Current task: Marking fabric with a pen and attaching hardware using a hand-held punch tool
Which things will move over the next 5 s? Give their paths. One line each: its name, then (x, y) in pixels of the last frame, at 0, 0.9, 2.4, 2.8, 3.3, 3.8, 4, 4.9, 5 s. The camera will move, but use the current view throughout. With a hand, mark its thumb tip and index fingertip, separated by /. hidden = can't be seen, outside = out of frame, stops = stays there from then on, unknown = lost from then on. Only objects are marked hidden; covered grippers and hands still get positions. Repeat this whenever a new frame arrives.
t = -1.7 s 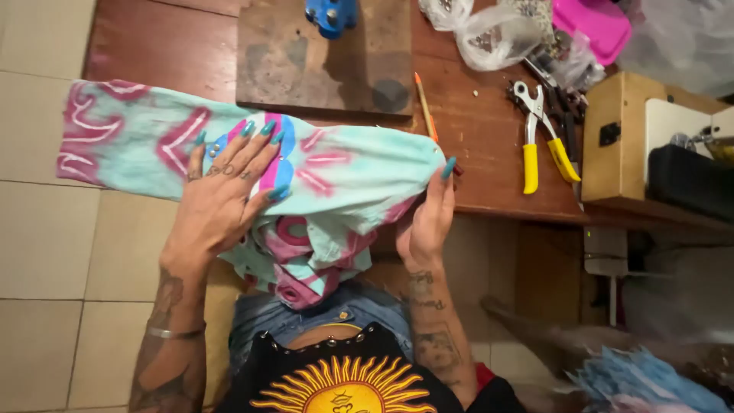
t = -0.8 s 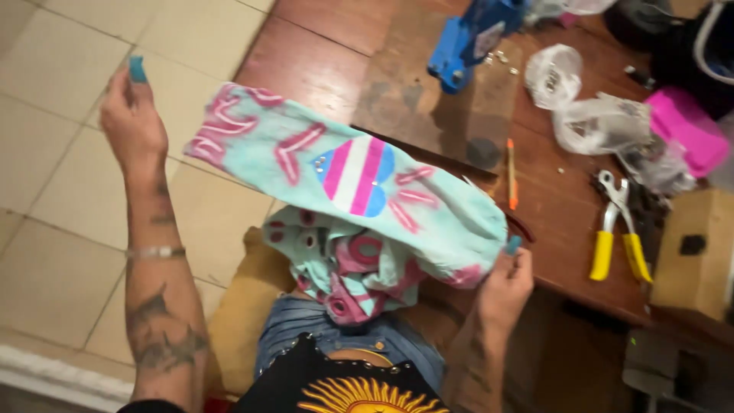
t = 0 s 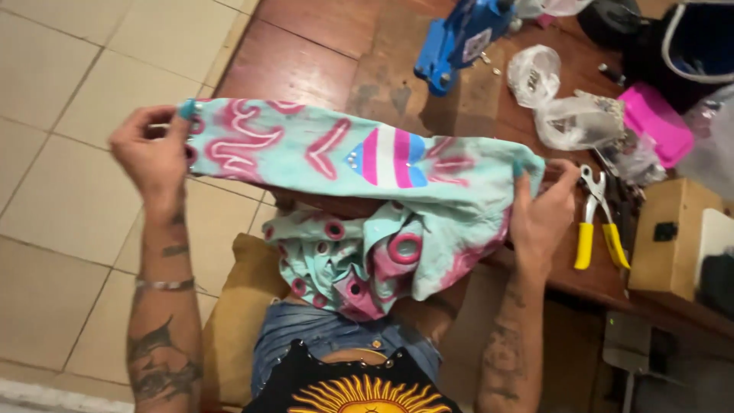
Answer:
mint and pink painted jacket: (367, 195) (414, 211) (529, 316) (411, 195) (424, 224) (409, 236) (414, 277) (444, 252) (442, 245)
left hand: (190, 106)/(180, 110) (389, 182)/(421, 129) (495, 266)/(525, 270) outside (391, 138)/(405, 142) (431, 161)/(414, 173) (374, 263)/(364, 252) (453, 185)/(454, 175) (452, 179)/(458, 175)
right hand: (525, 173)/(551, 166) (489, 247)/(484, 242) outside/(723, 157) (482, 261)/(488, 249) (520, 162)/(501, 135) (487, 229)/(487, 216) (490, 250)/(493, 238) (473, 235)/(474, 225) (479, 237)/(480, 227)

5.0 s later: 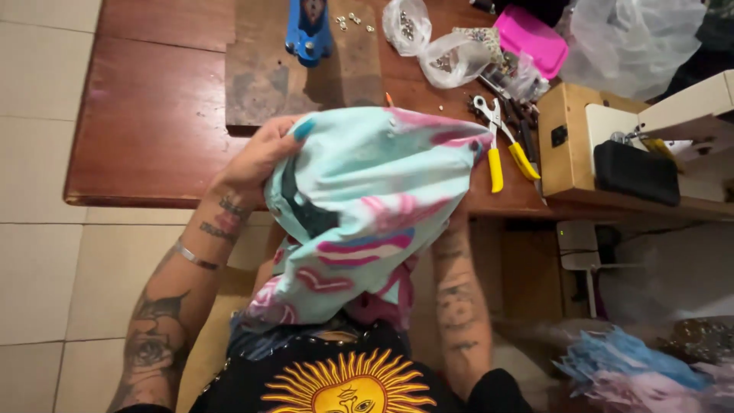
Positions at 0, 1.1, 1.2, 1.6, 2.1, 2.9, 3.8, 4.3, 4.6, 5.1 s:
mint and pink painted jacket: (361, 206) (375, 200) (372, 201) (331, 179) (320, 167) (320, 174) (322, 195) (320, 213) (314, 218) (321, 192)
left hand: (319, 134)/(332, 131) (311, 141)/(333, 116) (299, 164)/(328, 137) (237, 86)/(290, 83) (271, 83)/(277, 68) (268, 79)/(266, 74) (242, 171)/(267, 123) (285, 189)/(291, 173) (293, 177)/(294, 166) (305, 131)/(303, 131)
right hand: (406, 191)/(406, 182) (429, 173)/(423, 161) (433, 173)/(427, 161) (401, 93)/(391, 79) (384, 83)/(371, 71) (397, 90)/(416, 80) (396, 177)/(404, 123) (336, 186)/(341, 151) (309, 175)/(318, 162) (326, 131)/(336, 123)

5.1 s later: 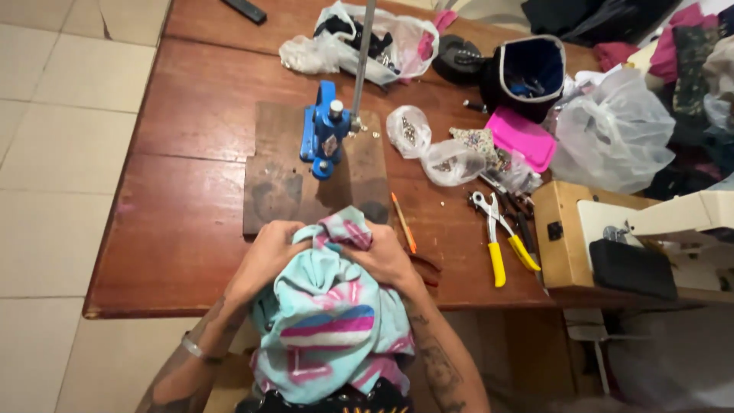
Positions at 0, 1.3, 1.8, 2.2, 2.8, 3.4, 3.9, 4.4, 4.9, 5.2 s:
mint and pink painted jacket: (330, 307) (336, 300) (340, 305) (338, 287) (336, 287) (338, 268) (341, 267) (339, 261) (345, 281) (349, 276)
left hand: (315, 246)/(313, 244) (282, 261)/(306, 198) (282, 223)/(266, 185) (306, 335)/(305, 317) (328, 284)/(311, 248) (331, 273)/(320, 228) (330, 273)/(319, 227) (310, 256)/(302, 234) (356, 284)/(358, 254) (400, 303)/(375, 277)
right hand: (336, 250)/(345, 240) (395, 239)/(396, 214) (394, 237)/(423, 213) (373, 326)/(369, 311) (337, 290)/(352, 245) (341, 270)/(337, 232) (355, 278)/(353, 234) (414, 271)/(414, 246) (407, 285)/(405, 275) (405, 285)/(432, 265)

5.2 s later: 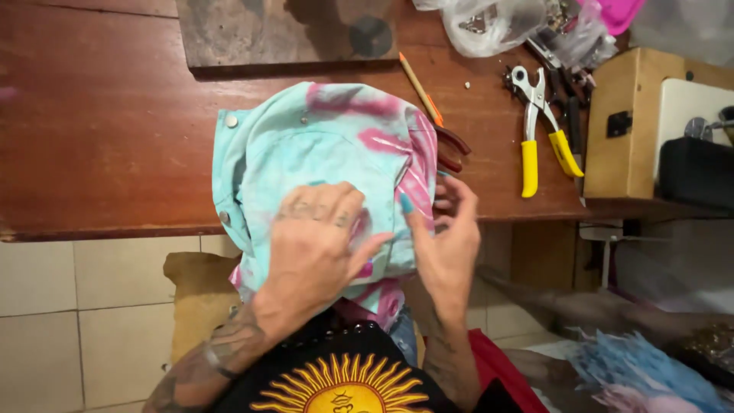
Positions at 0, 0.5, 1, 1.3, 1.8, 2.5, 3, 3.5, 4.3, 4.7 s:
mint and pink painted jacket: (327, 195) (339, 201) (341, 209) (337, 210) (334, 210) (325, 210) (321, 200) (316, 189) (324, 182) (326, 185)
left hand: (395, 234)/(361, 200) (383, 218)/(358, 199) (341, 190)/(342, 206) (345, 189)/(343, 204) (341, 202)/(334, 164) (327, 219)/(328, 175) (305, 179)/(302, 147) (303, 190)/(251, 93) (303, 181)/(302, 146) (307, 186)/(299, 165)
right hand: (404, 206)/(444, 178) (421, 199)/(451, 176) (431, 198)/(465, 192) (368, 206)/(381, 182) (398, 210)/(408, 201) (353, 199)/(359, 155) (325, 183)/(320, 147) (334, 197)/(344, 139) (371, 184)/(370, 160) (347, 185)/(353, 173)

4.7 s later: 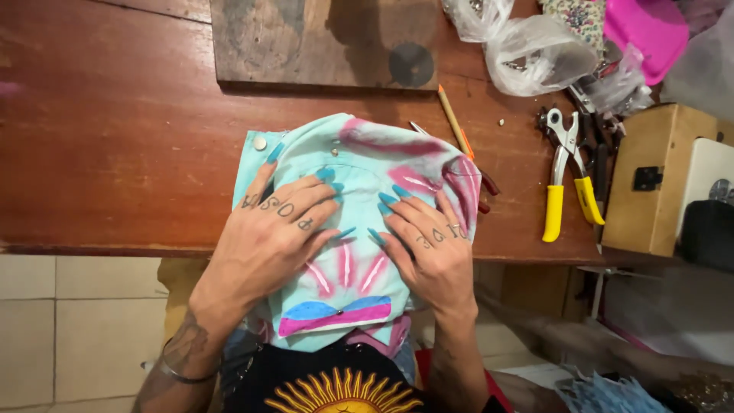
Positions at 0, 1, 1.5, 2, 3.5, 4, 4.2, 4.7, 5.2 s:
mint and pink painted jacket: (353, 224) (354, 235) (350, 253) (350, 253) (350, 253) (354, 247) (343, 239) (324, 244) (319, 261)
left hand: (337, 229)/(333, 208) (315, 243)/(324, 206) outside unknown
right hand: (380, 232)/(387, 220) (390, 249)/(395, 221) (649, 365)/(628, 343) (561, 346)/(552, 326) (420, 319)/(439, 318) (546, 239)/(550, 222) (578, 222)/(588, 211) (483, 161)/(502, 153) (475, 150)/(487, 139)

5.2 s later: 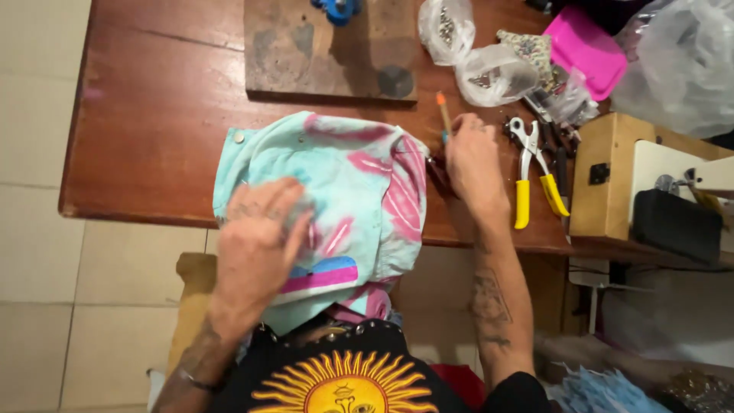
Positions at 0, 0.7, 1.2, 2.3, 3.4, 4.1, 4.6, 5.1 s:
mint and pink painted jacket: (323, 212) (317, 195) (308, 173) (310, 177) (304, 190) stops
orange pen: (445, 117) (330, 122) (367, 126) (369, 135) (339, 134) (336, 135) (337, 136) (340, 130)
left hand: (312, 214)/(304, 186) (293, 163)/(293, 119) (290, 146)/(295, 142) (295, 180)/(302, 154) (277, 205)/(293, 161) (275, 200)/(292, 160) stops
right hand: (451, 136)/(459, 127) (327, 178)/(320, 117) (354, 138)/(349, 131) (361, 145)/(343, 136) (315, 130)/(325, 141) (312, 132)/(320, 141) (314, 132)/(320, 140) (314, 125)/(323, 138)

